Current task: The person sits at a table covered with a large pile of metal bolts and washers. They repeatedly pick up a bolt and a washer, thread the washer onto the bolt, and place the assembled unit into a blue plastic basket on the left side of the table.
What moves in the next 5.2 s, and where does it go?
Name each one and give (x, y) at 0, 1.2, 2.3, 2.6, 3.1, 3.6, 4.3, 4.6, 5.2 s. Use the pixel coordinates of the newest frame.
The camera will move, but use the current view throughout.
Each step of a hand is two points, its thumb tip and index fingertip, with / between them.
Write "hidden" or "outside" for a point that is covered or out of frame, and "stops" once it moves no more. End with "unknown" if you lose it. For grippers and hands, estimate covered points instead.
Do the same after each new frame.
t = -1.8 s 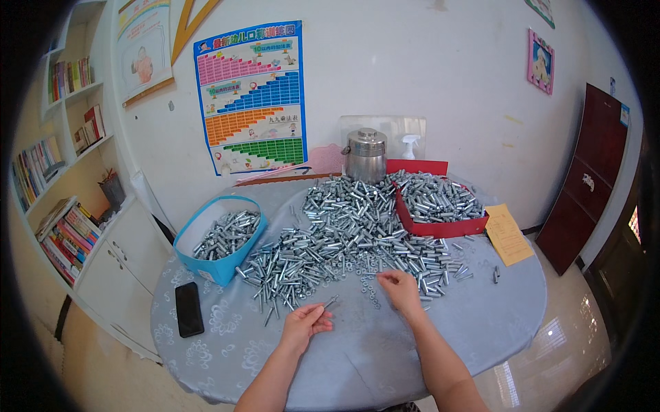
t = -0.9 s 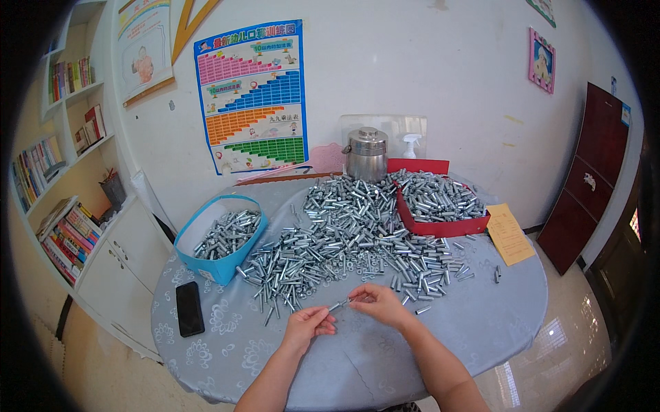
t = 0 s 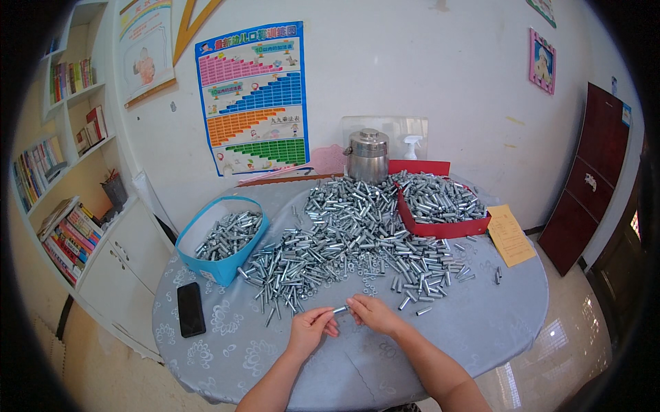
metal expansion bolt: hidden hidden hidden (299, 308) (309, 298) (338, 309) (337, 315) (331, 318) (326, 315)
metal bolt sleeve: hidden hidden hidden hidden (398, 301) (357, 303) (344, 314) (342, 316) hidden
left hand: (330, 314)/(335, 311) (321, 306)/(327, 308) (283, 295)/(276, 298) (300, 305)/(289, 309) (314, 300)/(311, 301) (330, 312)/(332, 316) (326, 309)/(331, 311) stops
right hand: (348, 304)/(351, 311) (355, 296)/(343, 302) (404, 261)/(394, 263) (420, 268)/(422, 267) (406, 304)/(402, 297) (360, 308)/(358, 300) (343, 320)/(342, 311) (342, 322)/(341, 315) (334, 312)/(335, 305)

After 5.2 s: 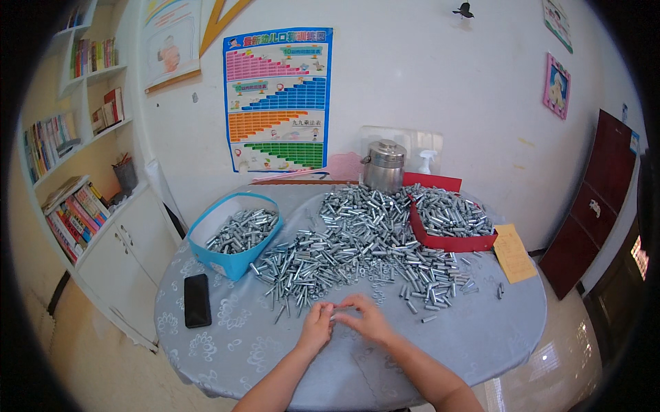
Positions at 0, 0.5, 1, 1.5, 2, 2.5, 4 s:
metal expansion bolt: (333, 315) (332, 312) (334, 315) (337, 318) (346, 310) (341, 304) (342, 306)
small metal washer: hidden (359, 282) (358, 309) (345, 314) (352, 307) hidden hidden
right hand: (342, 313)/(343, 306) (361, 284)/(363, 280) (363, 312)/(365, 307) (350, 317)/(348, 313) (357, 307)/(353, 303) (357, 283)/(357, 278) (380, 308)/(380, 302)

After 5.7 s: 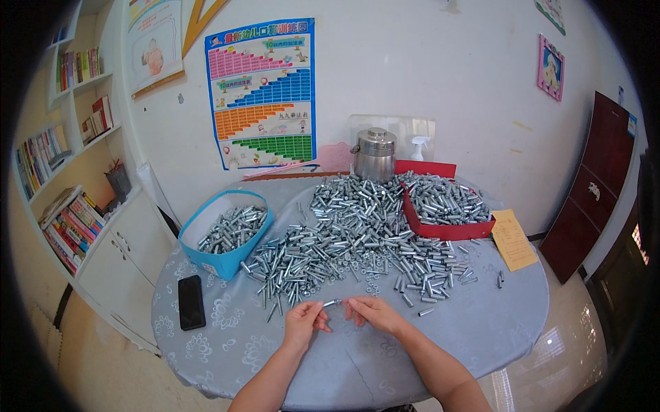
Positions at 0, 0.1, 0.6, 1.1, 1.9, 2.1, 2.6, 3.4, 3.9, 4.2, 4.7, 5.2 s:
metal expansion bolt: (331, 303) (327, 299) (276, 280) hidden hidden hidden hidden hidden hidden hidden hidden hidden
metal expansion bolt: hidden hidden hidden hidden (290, 306) (289, 295) (322, 304) (336, 313) (331, 310) (332, 311) (332, 313) (337, 301)
metal bolt sleeve: hidden hidden hidden (393, 288) (381, 287) (370, 293) (357, 293) (340, 312) hidden hidden hidden hidden
small metal washer: hidden hidden hidden hidden hidden hidden hidden hidden (349, 305) (343, 308) (334, 311) (343, 298)
left hand: (319, 304)/(323, 307) (316, 302)/(321, 304) (270, 285)/(272, 281) (250, 261)/(239, 251) (293, 308)/(286, 309) (292, 298)/(288, 299) (327, 303)/(332, 303) (334, 303)/(341, 303) (330, 305)/(328, 311) (331, 308)/(329, 313) (331, 308)/(332, 314) (328, 304)/(329, 305)
right hand: (354, 298)/(345, 313) (355, 300)/(349, 314) (402, 294)/(405, 287) (397, 294)/(397, 287) (377, 291)/(378, 281) (374, 288)/(373, 279) (367, 291)/(362, 281) (341, 316)/(337, 308) (352, 308)/(355, 301) (346, 309)/(349, 306) (339, 316)/(338, 310) (346, 303)/(345, 296)

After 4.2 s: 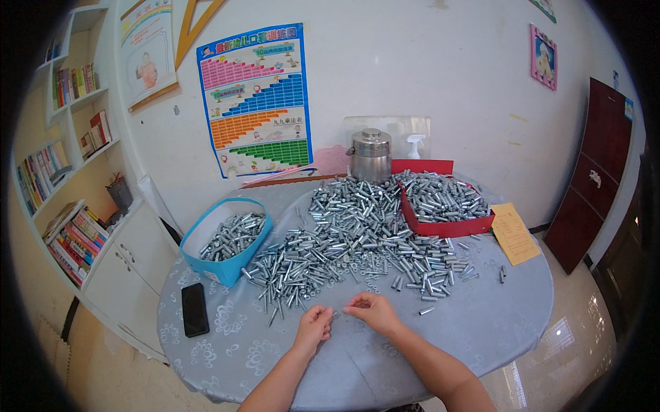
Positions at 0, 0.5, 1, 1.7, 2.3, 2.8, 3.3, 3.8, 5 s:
metal expansion bolt: (332, 313) (332, 316) (337, 304) (302, 290) (333, 303) (341, 308) (338, 305) stops
small metal washer: hidden hidden hidden (318, 295) (350, 300) (350, 303) hidden hidden hidden
small metal nut: hidden hidden hidden hidden hidden hidden (380, 290) (359, 295) (341, 302)
left hand: (331, 310)/(329, 315) (331, 310)/(333, 316) (328, 306)/(329, 307) (294, 293)/(298, 296) (323, 304)/(325, 308) (329, 308)/(331, 314) (325, 306)/(329, 310) stops
right hand: (346, 311)/(349, 308) (340, 318)/(339, 312) (346, 305)/(345, 298) (320, 298)/(326, 293) (353, 298)/(352, 296) (355, 298)/(351, 299) (378, 289)/(385, 289) (361, 301)/(363, 293) (355, 305)/(350, 310)

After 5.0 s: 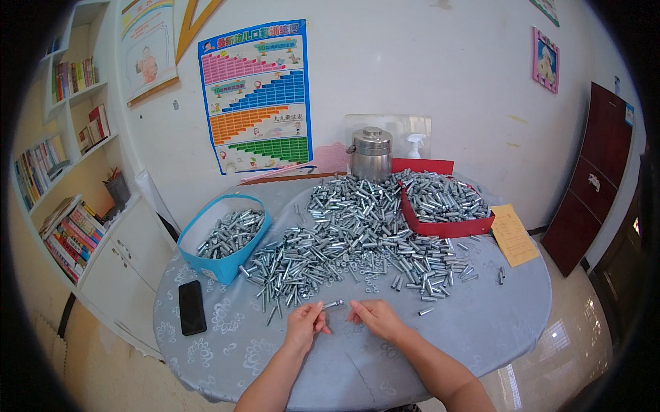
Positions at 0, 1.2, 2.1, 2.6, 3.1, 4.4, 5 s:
metal expansion bolt: (333, 304) (302, 292) hidden hidden hidden hidden hidden
metal expansion bolt: hidden hidden (270, 312) (306, 289) (328, 303) (301, 295) (306, 296)
metal bolt sleeve: hidden hidden (391, 281) (372, 282) (344, 306) hidden hidden
left hand: (321, 304)/(323, 312) (294, 295)/(297, 294) (273, 317)/(266, 315) (307, 293)/(304, 285) (329, 304)/(327, 296) (297, 291)/(298, 289) (299, 292)/(301, 290)
right hand: (354, 305)/(349, 309) (397, 287)/(397, 278) (394, 285)/(395, 271) (372, 290)/(375, 269) (351, 314)/(349, 289) (338, 294)/(334, 289) (336, 306)/(340, 299)

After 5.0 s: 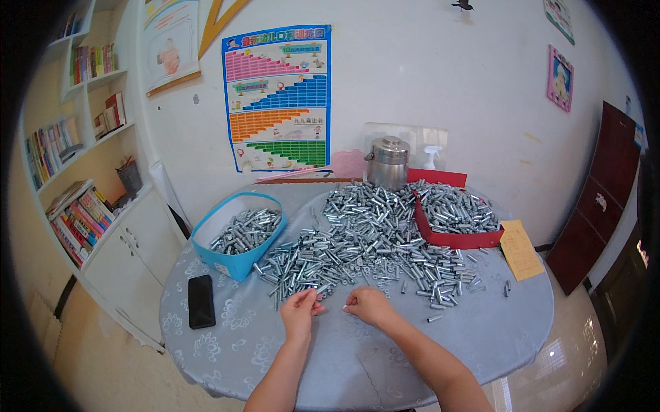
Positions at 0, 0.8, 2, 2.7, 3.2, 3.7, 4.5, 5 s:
metal expansion bolt: (320, 297) (337, 300) (321, 292) (345, 302) (341, 304) (343, 303) stops
small metal washer: hidden hidden (333, 293) (355, 297) (349, 300) hidden hidden hidden
small metal nut: hidden hidden hidden hidden hidden (383, 296) (359, 299) (356, 299)
left hand: (314, 293)/(315, 290) (326, 301)/(330, 302) (311, 293)/(315, 293) (333, 303)/(336, 304) (331, 304)/(334, 306) unknown
right hand: (347, 309)/(352, 302) (349, 295)/(348, 292) (337, 294)/(337, 290) (358, 294)/(355, 294) (355, 301)/(354, 294) (388, 298)/(393, 294) (362, 303)/(360, 294) (365, 295)/(362, 306)

